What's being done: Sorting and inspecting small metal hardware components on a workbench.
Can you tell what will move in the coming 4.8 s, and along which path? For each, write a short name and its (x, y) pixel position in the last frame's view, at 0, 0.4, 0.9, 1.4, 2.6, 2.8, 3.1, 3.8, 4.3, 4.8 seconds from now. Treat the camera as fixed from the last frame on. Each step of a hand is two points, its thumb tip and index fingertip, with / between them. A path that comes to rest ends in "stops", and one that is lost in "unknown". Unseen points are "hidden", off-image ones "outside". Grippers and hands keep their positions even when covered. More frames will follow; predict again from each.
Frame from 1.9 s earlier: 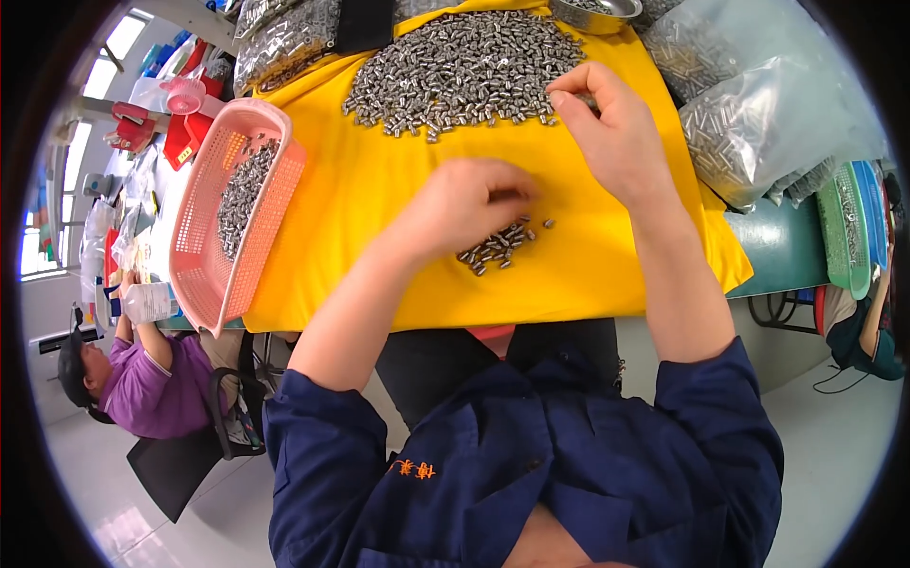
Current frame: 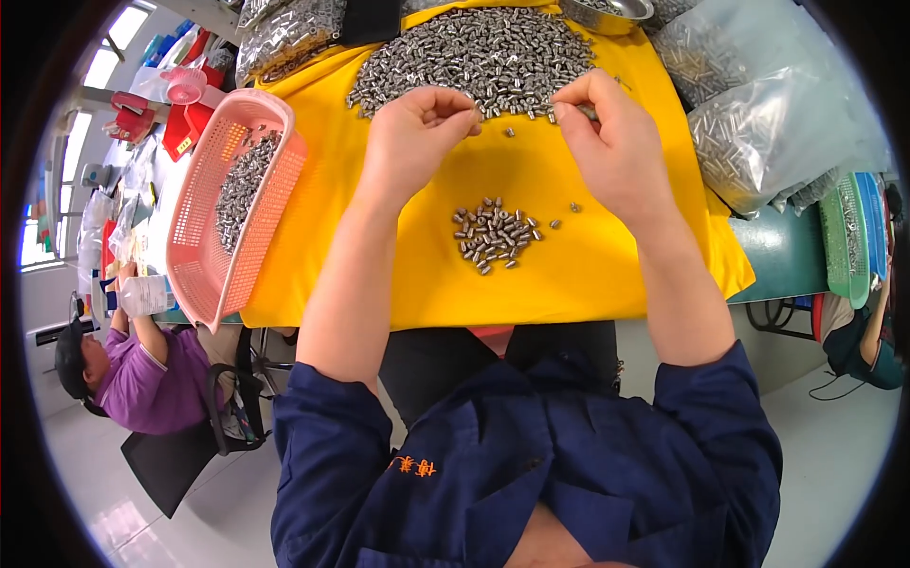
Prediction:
thin metal pin gauge with greenish handle: (582, 111) (559, 117) (554, 126) (596, 99) (548, 133) (557, 125) (556, 123) (571, 118) (555, 132) (557, 126)
small steel cylindrical fitting: (476, 116) (513, 117) (521, 124) hidden hidden hidden hidden hidden hidden hidden
left hand: (482, 118)/(484, 107) (497, 114)/(507, 104) (502, 120)/(513, 111) (520, 186)/(530, 176) (516, 136)/(520, 124) (515, 130)/(519, 118) (514, 126)/(519, 114) (493, 121)/(493, 111) (512, 132)/(516, 120) (518, 130)/(521, 119)
right hand: (553, 118)/(556, 115) (542, 119)/(542, 117) (544, 127)/(544, 123) (568, 96)/(566, 94) (537, 132)/(547, 129) (539, 123)/(545, 122) (539, 124)/(543, 119) (552, 122)/(554, 118) (541, 134)/(543, 127) (540, 127)/(543, 120)

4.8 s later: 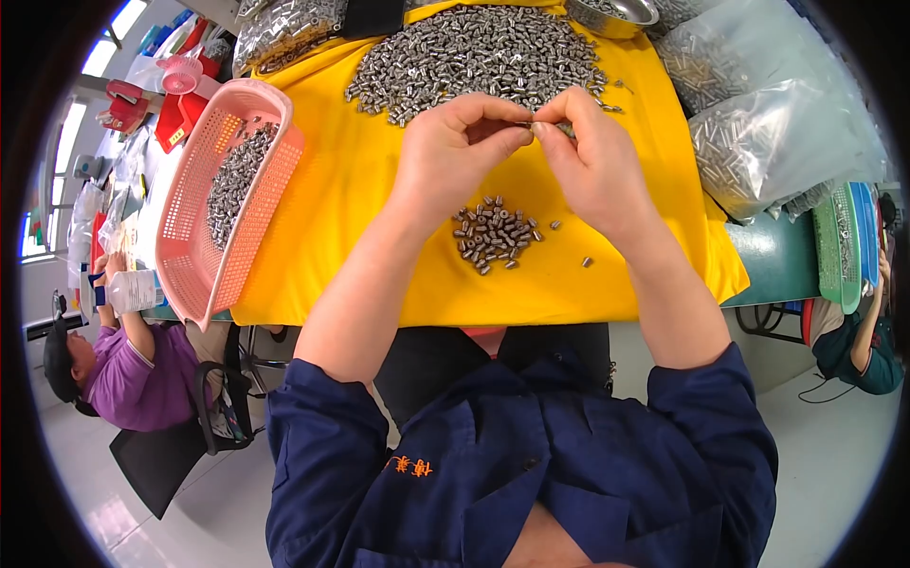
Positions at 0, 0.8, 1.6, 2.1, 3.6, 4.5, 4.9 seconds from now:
thin metal pin gauge with greenish handle: (560, 128) (557, 132) (553, 134) (600, 105) (557, 126) (622, 67) (637, 99)
left hand: (520, 130)/(523, 119) (510, 135)/(510, 119) (518, 137)/(518, 122) (462, 114)/(463, 106) (504, 125)/(506, 117) (524, 158)/(523, 147) outside
right hand: (543, 128)/(547, 121) (540, 131)/(547, 124) (537, 134)/(544, 129) (568, 106)/(574, 104) (537, 126)/(540, 125) (598, 52)/(594, 55) (625, 87)/(639, 83)

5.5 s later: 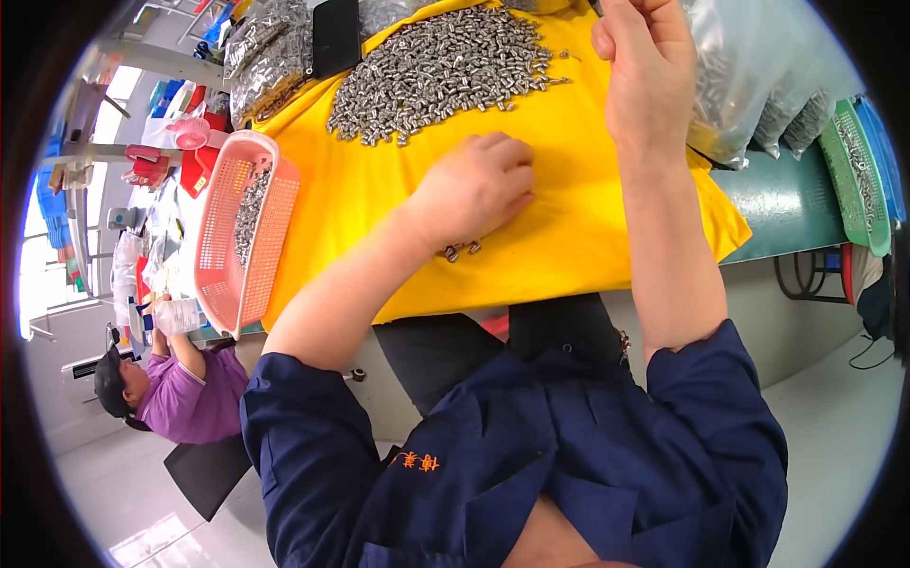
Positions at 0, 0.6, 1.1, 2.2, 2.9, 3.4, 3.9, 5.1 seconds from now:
thin metal pin gauge with greenish handle: hidden hidden hidden (499, 99) (483, 127) (490, 109) (488, 116) (526, 69)
small steel cylindrical fitting: hidden hidden hidden hidden hidden (448, 116) (468, 121) hidden
left hand: (530, 201)/(525, 189) (518, 198)/(515, 187) (514, 110)/(515, 101) (451, 123)/(459, 109) (465, 134)/(467, 129) (433, 118)/(447, 105) (455, 125)/(462, 111) (479, 112)/(485, 101)
right hand: outside (590, 2)/(590, 2) (586, 2)/(585, 4) (480, 105)/(483, 101) (477, 129)/(485, 123) (474, 114)/(477, 108) (476, 120)/(480, 116) (503, 69)/(506, 66)

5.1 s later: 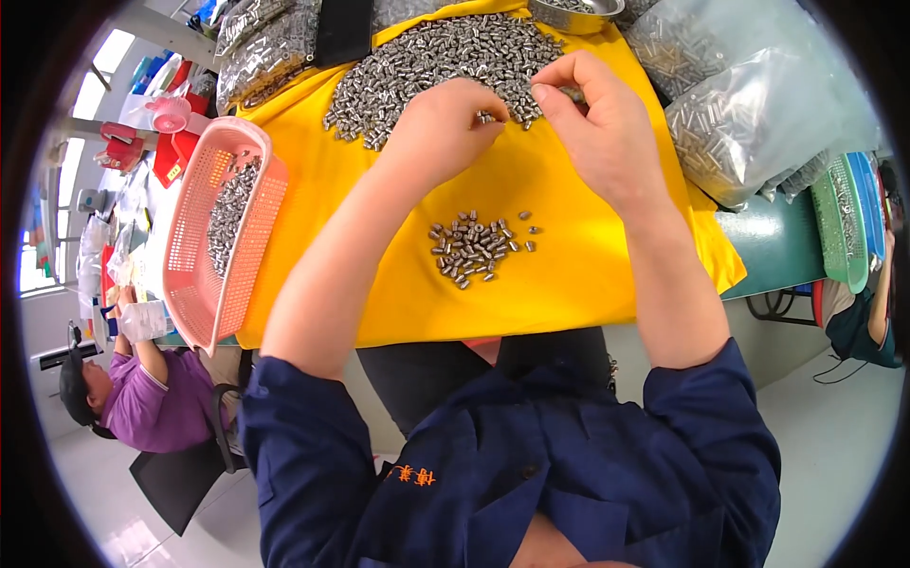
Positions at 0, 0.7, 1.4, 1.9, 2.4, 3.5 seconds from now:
thin metal pin gauge with greenish handle: (564, 94) (526, 130) (530, 122) (527, 124) (548, 114) (530, 127)
left hand: (493, 127)/(499, 116) (485, 142)/(490, 128) (469, 123)/(480, 110) (470, 126)/(482, 115) (472, 136)/(477, 129) (485, 140)/(485, 123)
right hand: (541, 90)/(543, 87) (509, 137)/(512, 133) (513, 126)/(518, 122) (507, 127)/(512, 124) (526, 114)/(529, 107) (510, 131)/(515, 129)

